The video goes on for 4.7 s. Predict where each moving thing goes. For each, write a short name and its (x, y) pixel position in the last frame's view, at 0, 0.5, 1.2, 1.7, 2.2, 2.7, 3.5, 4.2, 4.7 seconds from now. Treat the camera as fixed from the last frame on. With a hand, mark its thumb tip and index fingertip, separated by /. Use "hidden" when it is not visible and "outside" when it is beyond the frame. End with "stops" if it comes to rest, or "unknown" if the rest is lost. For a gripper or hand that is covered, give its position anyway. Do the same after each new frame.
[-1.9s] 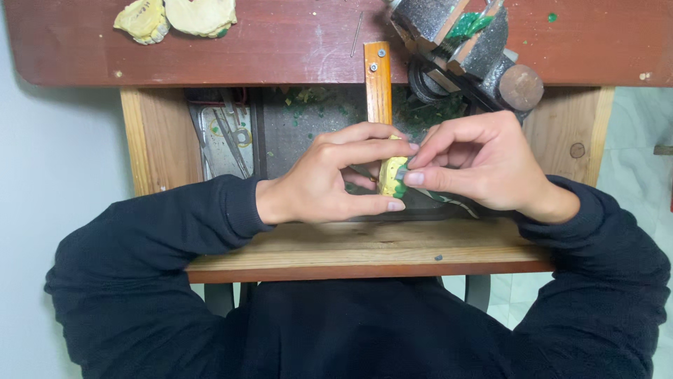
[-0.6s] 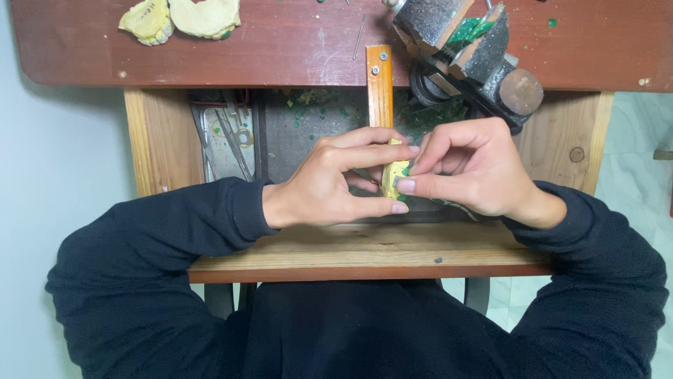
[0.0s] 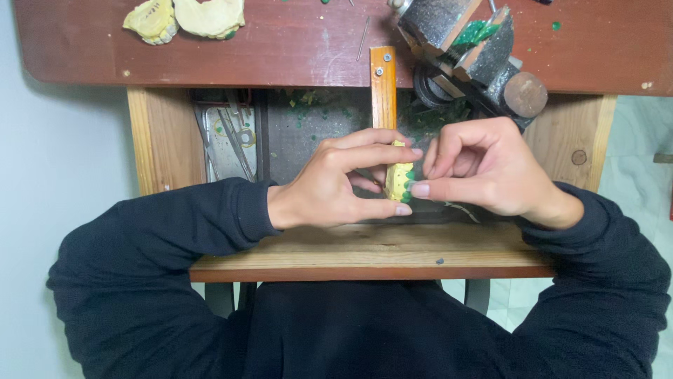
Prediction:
small gray sandpaper piece: hidden hidden (402, 179) (420, 180) (404, 180) (402, 180) (404, 185) (417, 192) (403, 190)
right hand: (418, 193)/(444, 183) (416, 192)/(443, 184) (407, 187)/(434, 181) (430, 188)/(451, 174) (410, 189)/(416, 178) (405, 188)/(421, 182) (410, 190)/(436, 180) (427, 201)/(433, 176) (427, 193)/(415, 182)

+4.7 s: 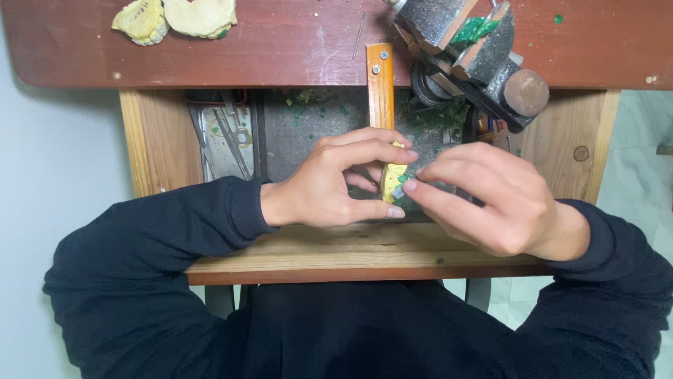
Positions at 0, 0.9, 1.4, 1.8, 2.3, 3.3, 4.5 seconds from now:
right hand: (425, 195)/(412, 183) (440, 201)/(418, 184) (437, 202)/(423, 186) (441, 196)/(417, 183) (435, 199)/(410, 185) (420, 204)/(400, 190) (433, 200)/(409, 186)

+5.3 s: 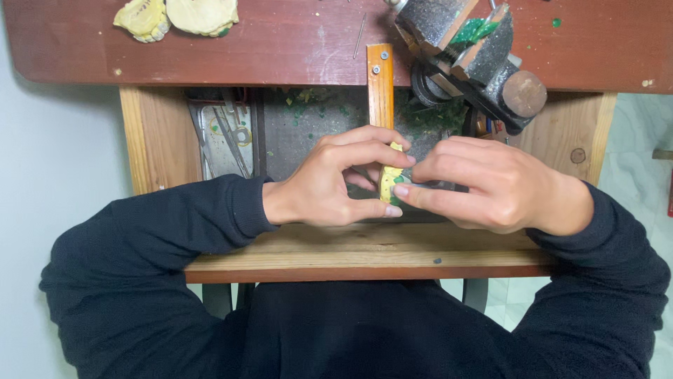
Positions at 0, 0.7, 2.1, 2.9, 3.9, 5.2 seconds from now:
small gray sandpaper piece: hidden (409, 189) (406, 185) (406, 185) (422, 179) (407, 183)
right hand: (425, 196)/(400, 187) (442, 188)/(419, 185) (441, 195)/(409, 185) (437, 201)/(409, 188) (437, 183)/(430, 174) (418, 204)/(401, 192)

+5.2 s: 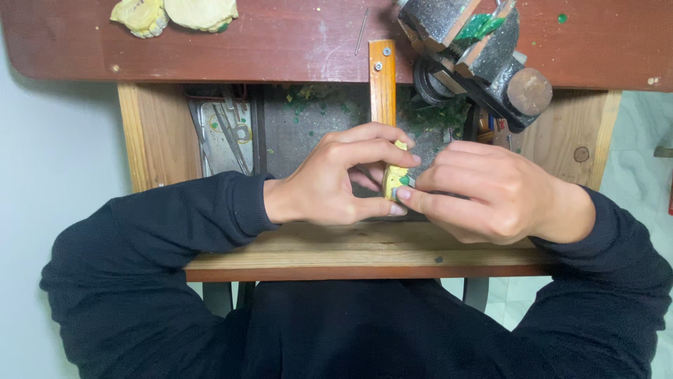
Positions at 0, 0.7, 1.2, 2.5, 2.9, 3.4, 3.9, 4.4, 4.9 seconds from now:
small gray sandpaper piece: (410, 182) (414, 186) (413, 186) (445, 177) (429, 182) (410, 187) stops
right hand: (421, 204)/(403, 192) (431, 203)/(411, 192) (432, 205)/(414, 192) (446, 191)/(410, 186) (460, 178)/(435, 167) (442, 204)/(418, 187) (443, 206)/(417, 191) (444, 212)/(416, 192) (440, 207)/(416, 191)

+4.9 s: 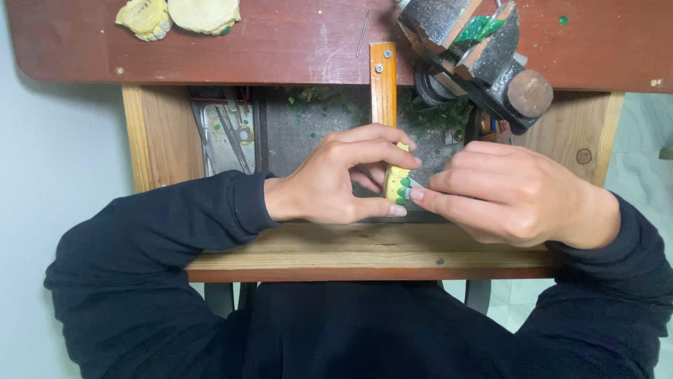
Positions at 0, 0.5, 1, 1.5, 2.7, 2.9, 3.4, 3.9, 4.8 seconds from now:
small gray sandpaper piece: (412, 188) (429, 187) (413, 190) (405, 185) hidden hidden hidden hidden hidden
right hand: (441, 208)/(417, 192) (442, 189)/(426, 178) (415, 198)/(418, 189) (403, 193)/(422, 196) (402, 192)/(453, 182) (400, 187)/(455, 184) (404, 190)/(460, 181) (400, 192)/(455, 184) (436, 183)/(438, 157)

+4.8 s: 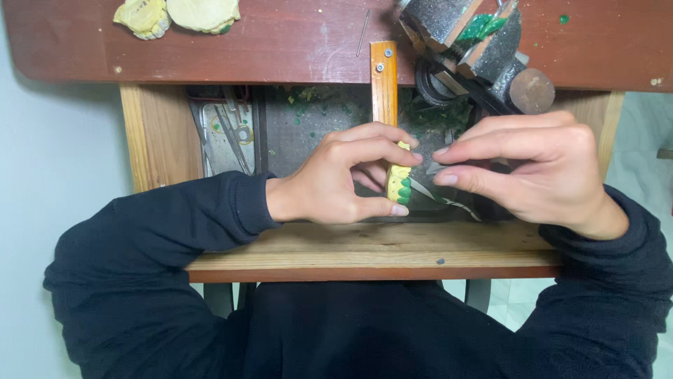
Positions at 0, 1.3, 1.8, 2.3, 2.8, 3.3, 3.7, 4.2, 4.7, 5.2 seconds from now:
small gray sandpaper piece: hidden (415, 181) (401, 208) (406, 194) (408, 191) (397, 206) (395, 208) (443, 189) (432, 187) (421, 185)
right hand: (437, 182)/(440, 156) (437, 203)/(420, 188) (417, 215)/(416, 208) (418, 204)/(420, 193) (420, 196)/(425, 187) (416, 220)/(409, 204) (416, 221)/(409, 209) (457, 177)/(419, 194) (467, 173)/(448, 170) (426, 199)/(431, 188)

